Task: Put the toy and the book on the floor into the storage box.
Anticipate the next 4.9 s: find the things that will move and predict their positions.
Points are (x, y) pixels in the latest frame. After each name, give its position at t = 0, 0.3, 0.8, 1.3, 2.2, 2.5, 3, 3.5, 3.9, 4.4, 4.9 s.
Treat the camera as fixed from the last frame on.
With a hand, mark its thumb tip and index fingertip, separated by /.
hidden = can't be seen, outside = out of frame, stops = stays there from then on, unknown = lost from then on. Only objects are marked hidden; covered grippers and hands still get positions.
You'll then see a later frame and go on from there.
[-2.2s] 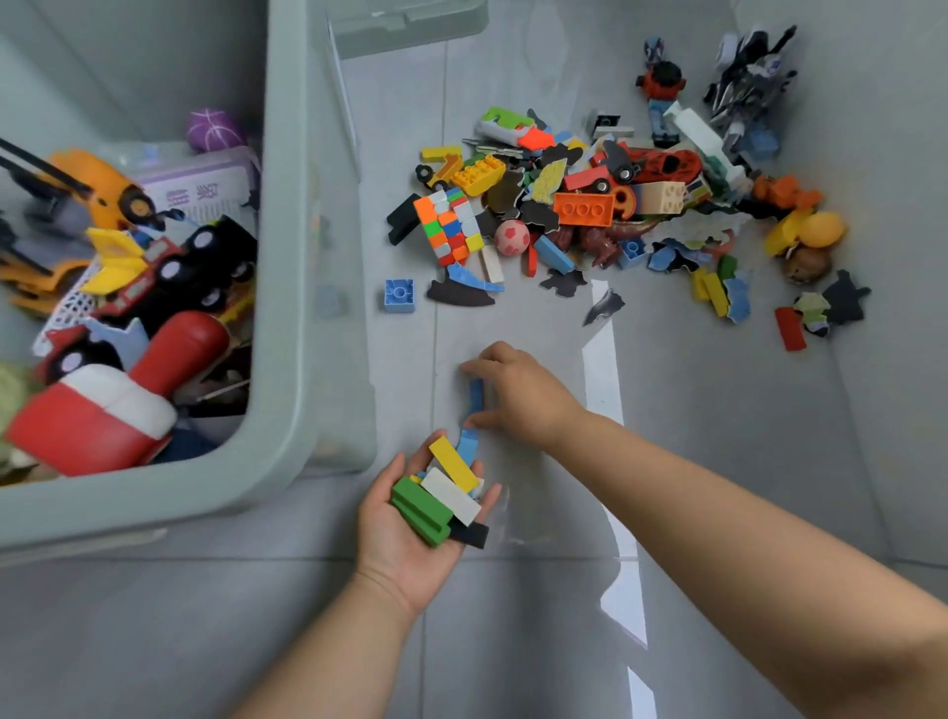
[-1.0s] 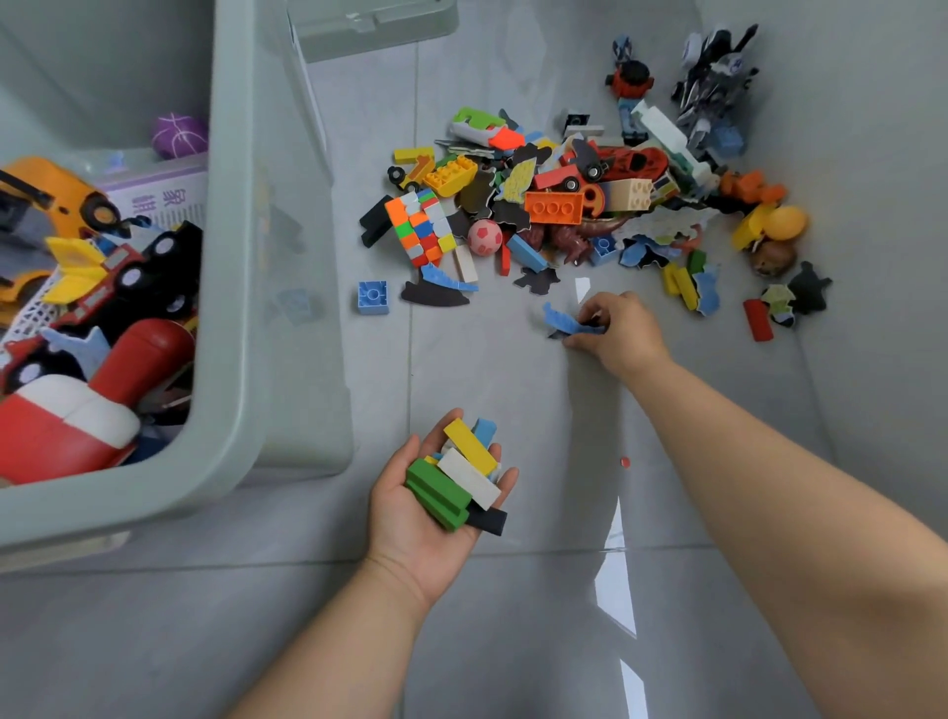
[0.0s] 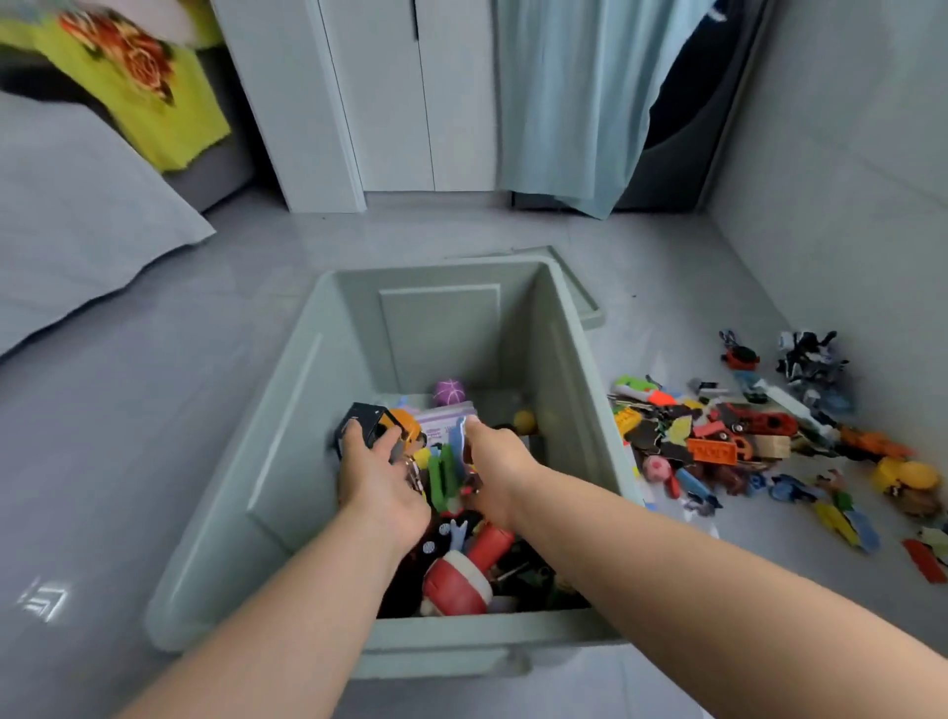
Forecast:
long blue puzzle piece: (459, 442) (506, 449) (601, 464) stops
bunch of yellow and green blocks with a puzzle piece: (846, 523) (846, 523) (846, 523) (826, 550) (777, 615) (764, 630) (799, 600) (795, 616) (782, 624) (778, 599) (755, 592)
red block: (924, 560) (924, 560) (924, 560) (924, 560) (924, 560) (924, 560) (887, 542) (800, 629) (785, 637) (778, 611) (761, 603)
black and green puzzle pieces: outside outside outside outside outside outside outside outside (925, 560) (814, 639) (792, 625)
yellow ball: (917, 476) (917, 476) (917, 476) (917, 476) (917, 476) (917, 476) (917, 476) (917, 476) (917, 476) (917, 476) (930, 505)
left hand: (363, 409)/(414, 412) (436, 396)/(490, 394) (854, 520)/(872, 529) (734, 598)/(758, 604) (765, 583)/(804, 582) (747, 577)/(786, 570) (773, 538)/(820, 543) (777, 561)/(816, 565) (756, 568)/(799, 571) (771, 559)/(808, 562) (778, 567)/(767, 563)
right hand: (462, 420)/(444, 439) (540, 430)/(516, 431) (894, 591)/(881, 584) (798, 496)/(846, 479) (794, 620)/(788, 556) (894, 592)/(902, 576) (887, 553)/(904, 550) (920, 540)/(933, 518) (934, 550)/(942, 530) (827, 594)/(825, 558) (884, 495)/(901, 447)

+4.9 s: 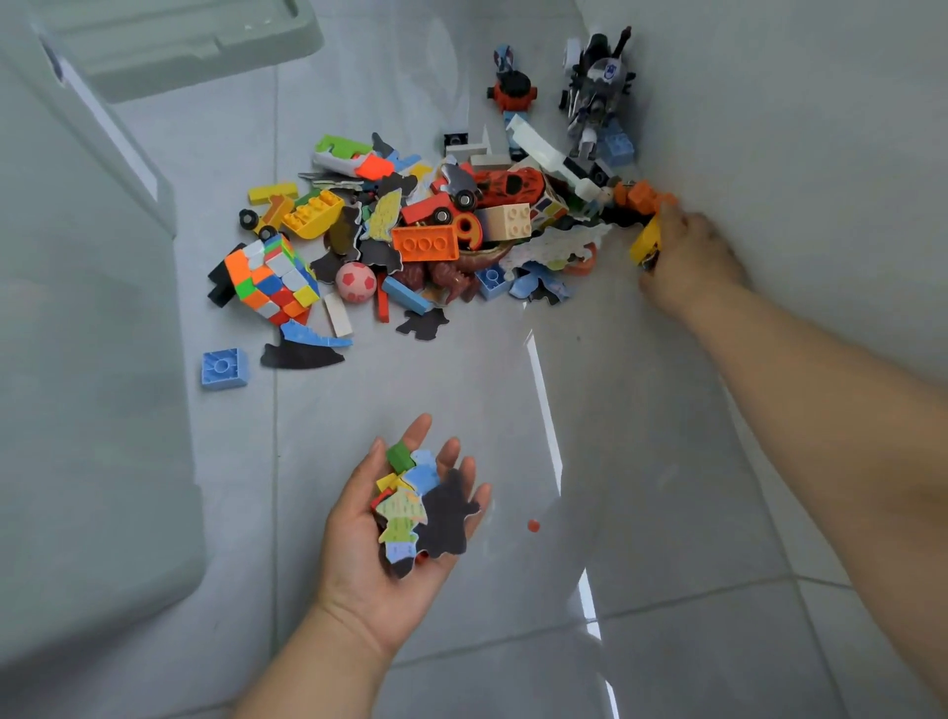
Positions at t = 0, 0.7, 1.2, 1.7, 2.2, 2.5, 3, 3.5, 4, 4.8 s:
bunch of yellow and green blocks with a puzzle piece: (400, 468) (399, 478) (375, 473) (238, 369) hidden outside hidden hidden hidden hidden
red block: (382, 498) (381, 514) (354, 510) (188, 558) hidden hidden hidden hidden hidden hidden
black and green puzzle pieces: (427, 517) (427, 530) (407, 513) (252, 457) hidden hidden hidden hidden hidden hidden
yellow ball: (690, 276) (696, 320) (622, 358) (498, 395) outside outside stops
brown ball: hidden hidden hidden (429, 509) outside outside stops
curved blue puzzle piece: hidden (651, 299) (579, 357) (295, 347) hidden hidden hidden hidden hidden hidden
orange building brick: (424, 243) (424, 243) (424, 243) (424, 243) (424, 243) (424, 243) (424, 243) (424, 243) (370, 380) (359, 486)
dark red toy dinosaur: (446, 276) (446, 276) (446, 276) (446, 276) (446, 276) (446, 276) (446, 276) (446, 276) (446, 276) (426, 361)
left hand: (398, 445)/(442, 412) (391, 462)/(439, 418) (353, 435)/(410, 413) (131, 320)/(279, 253) unknown
right hand: (644, 270)/(674, 201) (680, 326)/(695, 294) (584, 369)/(601, 356) (274, 418)/(327, 391) unknown

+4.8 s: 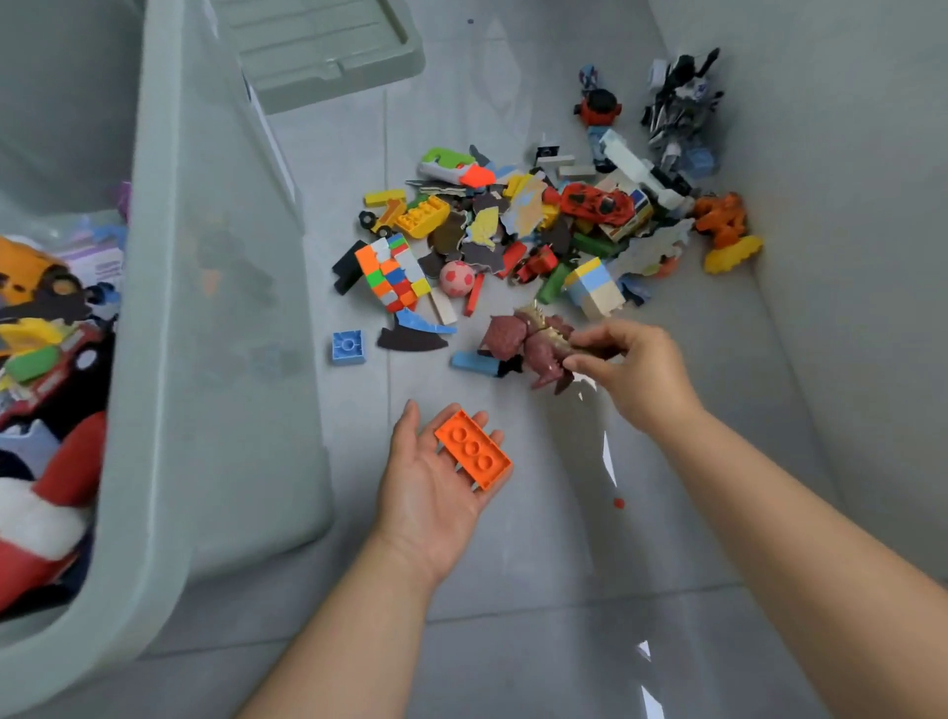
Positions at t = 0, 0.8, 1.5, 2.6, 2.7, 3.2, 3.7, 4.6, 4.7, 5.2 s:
orange building brick: (472, 451) hidden hidden hidden hidden hidden outside hidden hidden hidden
dark red toy dinosaur: (530, 345) (474, 452) (455, 481) (461, 482) (474, 483) (371, 271) (103, 359) (76, 351) stops
beige, blue and yellow brick stack: (594, 289) (596, 336) (403, 494) (407, 507) (429, 515) (317, 0) outside hidden hidden hidden
light blue block: (474, 363) (474, 363) (474, 363) (514, 443) (518, 442) (529, 62) hidden hidden hidden hidden
jagged dark puzzle piece: (508, 365) (508, 365) (497, 360) (495, 441) (501, 433) hidden hidden hidden hidden hidden
red toy car, puzzle cube and pop-it toy: (607, 205) (607, 205) (607, 205) (607, 205) (607, 205) (607, 205) (607, 205) (607, 205) (607, 205) (595, 233)
left hand: (419, 399)/(471, 397) (412, 393)/(506, 411) (385, 452)/(457, 451) (390, 468)/(427, 432) (414, 485)/(437, 418) unknown
right hand: (564, 359)/(569, 346) (591, 360)/(607, 322) (478, 374)/(508, 315) (495, 451)/(499, 411) (495, 453)/(501, 417) (320, 183)/(384, 21) outside (605, 298)/(637, 241) (596, 245)/(627, 171) (607, 254)/(593, 212)

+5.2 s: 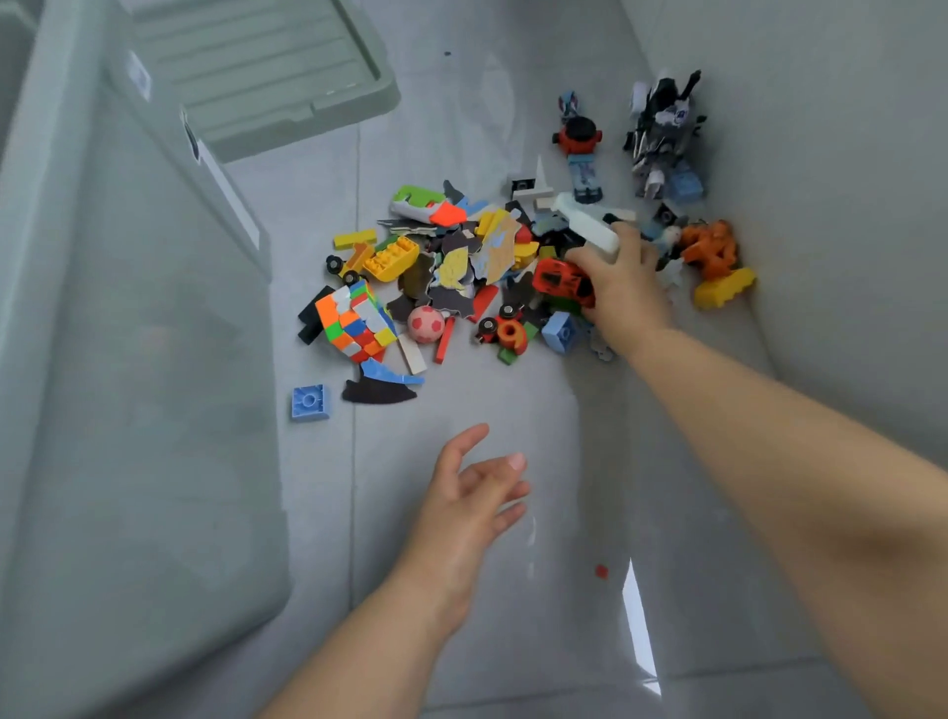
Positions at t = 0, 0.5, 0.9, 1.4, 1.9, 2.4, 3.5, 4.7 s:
red toy car, puzzle cube and pop-it toy: (575, 270) (593, 318) (94, 174) (75, 394) outside stops
bunch of grey and blue puzzle pieces: (619, 306) (619, 306) (619, 306) (619, 306) (619, 306) (619, 306) (519, 405) (469, 430)
left hand: (523, 457)/(502, 421) (615, 460)/(425, 322) unknown
right hand: (587, 293)/(570, 249) (584, 361)/(604, 286) unknown

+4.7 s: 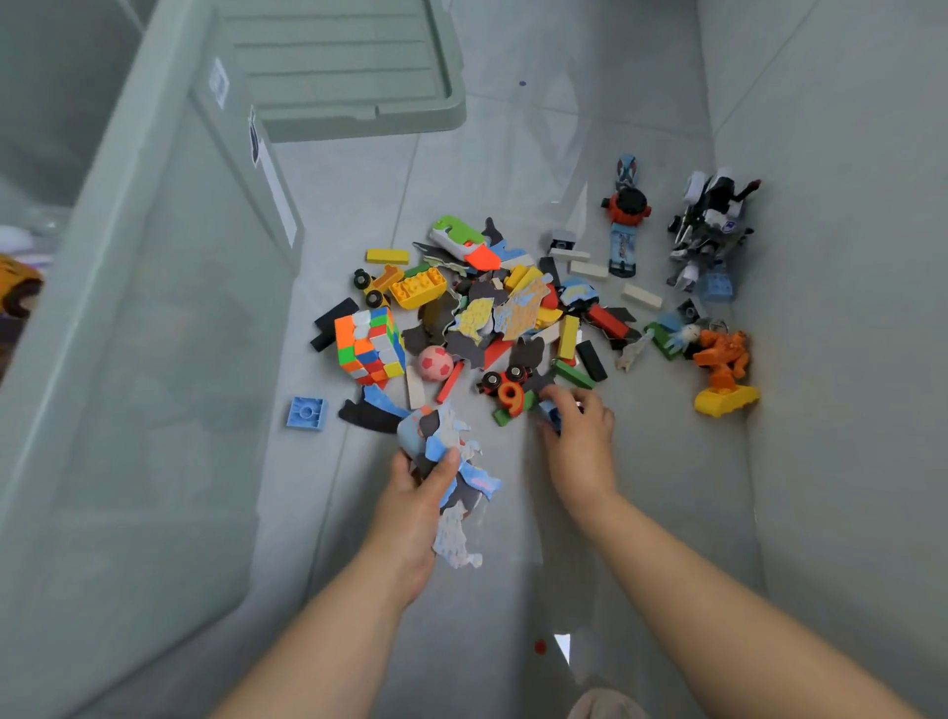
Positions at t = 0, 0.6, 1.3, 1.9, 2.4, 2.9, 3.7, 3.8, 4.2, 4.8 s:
bunch of grey and blue puzzle pieces: (452, 482) (467, 502) (457, 472) outside hidden hidden hidden hidden hidden hidden
blue square brick: (550, 414) (432, 481) (414, 469) (238, 536) outside hidden hidden hidden hidden hidden
small orange toy vehicle: (505, 390) (505, 390) (552, 395) outside hidden hidden hidden hidden hidden hidden
blue square brick: (307, 414) (307, 414) (307, 414) (307, 414) (307, 414) (307, 414) (394, 442) (408, 435) (402, 449) (393, 471)
long black and blue puzzle pieces: (373, 411) (373, 411) (373, 411) (373, 411) (373, 411) (375, 417) (459, 429) (457, 421) (408, 460) (393, 498)
left hand: (454, 449)/(450, 435) (422, 422)/(476, 425) (407, 411)/(441, 401) outside outside (383, 482)/(356, 450) (406, 436)/(391, 413) (409, 432)/(410, 419) (384, 443)/(426, 436) (377, 453)/(389, 429)
right hand: (546, 418)/(540, 393) (484, 419)/(488, 363) (535, 381)/(537, 376) outside (102, 238)/(7, 229) (393, 464)/(374, 444) (459, 451)/(456, 403) (464, 442)/(470, 404) (397, 482)/(381, 419) (451, 457)/(458, 412)

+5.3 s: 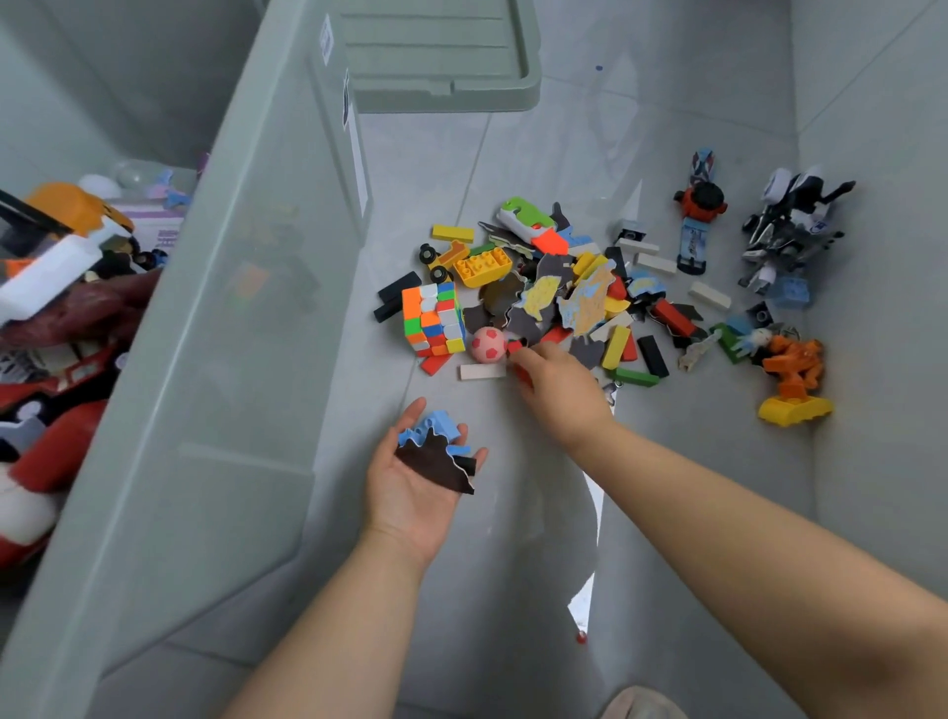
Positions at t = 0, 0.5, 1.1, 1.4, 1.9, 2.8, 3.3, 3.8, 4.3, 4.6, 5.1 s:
blue square brick: (436, 427) (423, 415) (433, 414) (439, 414) (440, 415) outside hidden hidden hidden hidden hidden
long black and blue puzzle pieces: (438, 460) (435, 451) (450, 452) (457, 453) (458, 453) hidden hidden hidden hidden hidden hidden
red block: (518, 363) (401, 449) (407, 434) (399, 439) hidden hidden hidden hidden hidden hidden hidden
small pink football: (487, 344) (487, 344) (431, 431) (424, 444) (421, 444) outside hidden hidden hidden hidden hidden
white block: (481, 371) (481, 371) (426, 459) (436, 477) (438, 480) hidden hidden hidden hidden hidden hidden
bunch of yellow and dark puzzle pieces: (544, 298) (544, 298) (544, 298) (534, 326) (550, 352) hidden outside hidden hidden hidden hidden
bunch of yellow and red blocks: hidden hidden hidden hidden hidden hidden hidden hidden (629, 314) (592, 324) (625, 348)
left hand: (409, 425)/(434, 399) (382, 422)/(415, 389) (377, 418)/(422, 394) (398, 415)/(428, 390) (404, 402)/(432, 387) unknown
right hand: (523, 372)/(516, 352) (474, 385)/(474, 322) (410, 466)/(417, 420) (503, 334)/(531, 295) (516, 364)/(539, 315) unknown

